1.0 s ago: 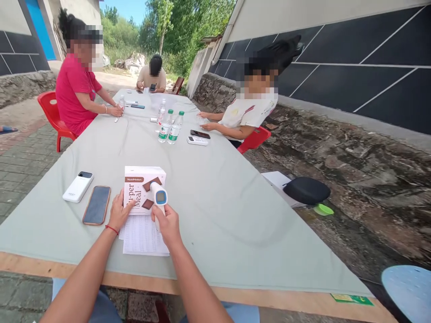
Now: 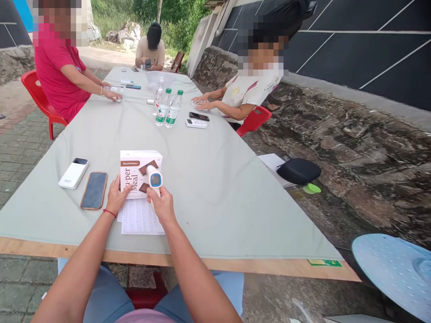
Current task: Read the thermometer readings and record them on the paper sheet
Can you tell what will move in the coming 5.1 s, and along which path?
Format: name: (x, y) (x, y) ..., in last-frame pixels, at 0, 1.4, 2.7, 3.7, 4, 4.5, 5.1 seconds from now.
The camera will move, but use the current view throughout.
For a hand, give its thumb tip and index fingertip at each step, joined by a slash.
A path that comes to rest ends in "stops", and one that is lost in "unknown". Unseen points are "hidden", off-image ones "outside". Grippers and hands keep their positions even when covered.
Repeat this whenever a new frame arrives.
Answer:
white and blue infrared thermometer: (155, 180) (184, 216) (192, 212) stops
black pen: (144, 196) (144, 196) (184, 237) (182, 237) (183, 237) (181, 237) (169, 237)
right hand: (148, 187)/(148, 192) (184, 228)/(188, 213) (167, 231)/(167, 234) (166, 233)/(166, 237) (166, 233)/(166, 237) (167, 233)/(167, 237) (170, 219)/(167, 213)

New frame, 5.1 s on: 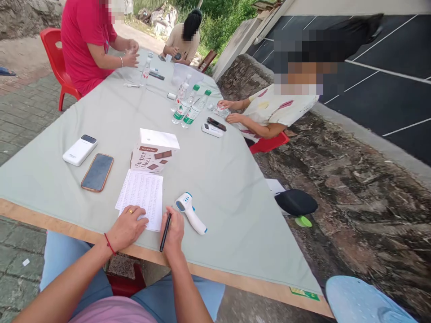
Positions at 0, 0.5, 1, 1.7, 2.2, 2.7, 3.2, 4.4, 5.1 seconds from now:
white Super Meal box: (154, 152) (154, 152) (154, 146) (141, 167) (142, 169) (144, 170) (144, 172) (144, 135) (146, 141)
white and blue infrared thermometer: (191, 213) (185, 204) (174, 199) (158, 196) (158, 183) (160, 184) (160, 184) (185, 208) (195, 216)
black pen: (165, 231) (147, 173) (147, 173) (147, 173) (147, 173) (147, 173) (147, 173) (147, 173) (149, 181)
left hand: (145, 223)/(146, 224) (139, 219)/(142, 220) (143, 156)/(137, 142) (126, 173)/(124, 168) (127, 175)/(125, 168) (130, 178)/(126, 169) (130, 180)/(126, 169) (135, 143)/(130, 138) (142, 216)/(145, 206)
right hand: (167, 214)/(165, 208) (172, 200)/(184, 191) (172, 208)/(174, 200) (148, 202)/(147, 208) (146, 189)/(145, 192) (148, 190)/(146, 193) (148, 191)/(146, 193) (185, 217)/(188, 207) (156, 189)/(154, 188)

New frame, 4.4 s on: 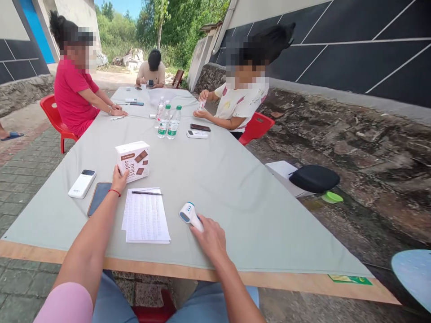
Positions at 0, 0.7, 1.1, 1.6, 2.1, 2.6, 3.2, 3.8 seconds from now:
white and blue infrared thermometer: (191, 217) (199, 223) stops
black pen: (147, 193) (151, 199) (191, 242) (187, 240) (185, 240) (185, 241) (186, 242) (178, 249)
left hand: (130, 168)/(125, 164) (151, 235)/(153, 224) (157, 242)/(154, 222) stops
right hand: (196, 227)/(196, 216) (160, 205)/(158, 204) (173, 232)/(172, 232) (168, 239)/(168, 240) (167, 239)/(168, 241) (168, 239)/(168, 241) (168, 240)/(169, 242) (175, 229)/(172, 224)

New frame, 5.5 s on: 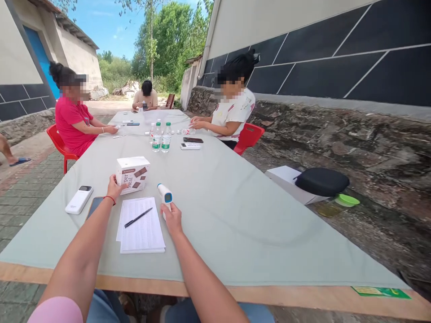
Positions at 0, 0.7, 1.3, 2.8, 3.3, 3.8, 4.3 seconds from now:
white Super Meal box: (133, 175) (121, 207) (129, 210) (137, 182) stops
white and blue infrared thermometer: (166, 196) (150, 227) (151, 226) (182, 237) (191, 238) stops
black pen: (138, 217) (138, 217) (138, 217) (138, 217) (138, 217) (151, 230) (154, 234)
left hand: (130, 185)/(119, 176) (115, 213)/(117, 210) (122, 217)/(119, 206) (132, 190)/(122, 182) (146, 249)/(134, 216) (150, 250)/(144, 219) (150, 253)/(150, 235)
right hand: (162, 204)/(164, 211) (143, 239)/(145, 244) (143, 236)/(145, 239) (182, 250)/(183, 232) (165, 222)/(161, 214) (168, 234)/(167, 235) (165, 235)/(163, 234)

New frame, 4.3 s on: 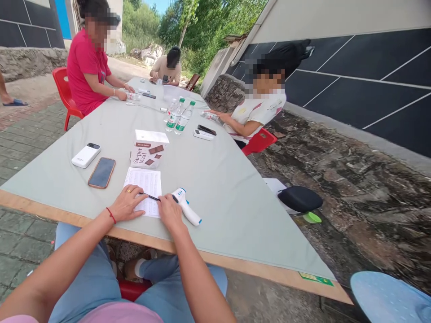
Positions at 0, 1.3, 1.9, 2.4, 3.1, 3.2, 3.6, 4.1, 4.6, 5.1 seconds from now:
white Super Meal box: (149, 150) (149, 150) (149, 150) (149, 150) (149, 150) (149, 150) (149, 150) (143, 155) (137, 160) (140, 161)
white and blue infrared thermometer: (187, 206) (187, 206) (187, 206) (187, 206) (187, 206) (187, 206) (181, 196) (179, 200) (157, 169) (152, 165)
black pen: (154, 197) (175, 218) (176, 219) (176, 219) (166, 202) (150, 191) (141, 188) stops
left hand: (145, 212)/(148, 199) (146, 218)/(155, 218) (147, 218)/(155, 219) (146, 218)/(154, 219) (146, 217)/(152, 220) (147, 222)/(151, 224) (135, 169)/(130, 161) unknown
right hand: (160, 202)/(158, 201) (160, 215)/(159, 218) (161, 216)/(160, 219) (162, 216)/(161, 219) (167, 197)/(164, 192) (161, 191)/(157, 189) (172, 195)/(179, 186) (178, 207)/(179, 203) (150, 174)/(148, 182) (146, 170)/(144, 176)

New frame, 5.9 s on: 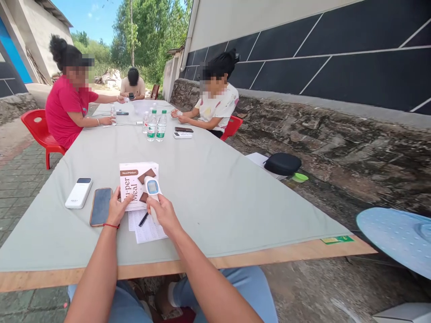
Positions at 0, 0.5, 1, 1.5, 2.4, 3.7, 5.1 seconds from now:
white Super Meal box: (137, 185) (135, 174) (134, 165) (140, 170) stops
white and blue infrared thermometer: (152, 190) (215, 227) (218, 219) (190, 207) (197, 215) stops
black pen: (143, 219) (143, 219) (143, 219) (143, 219) (203, 235) (197, 238) (198, 238)
right hand: (148, 198)/(150, 205) (209, 242)/(198, 245) (213, 230)/(201, 221) (190, 213)/(189, 205) (178, 235)/(179, 236) (178, 238)/(178, 240) (178, 237)/(179, 240)

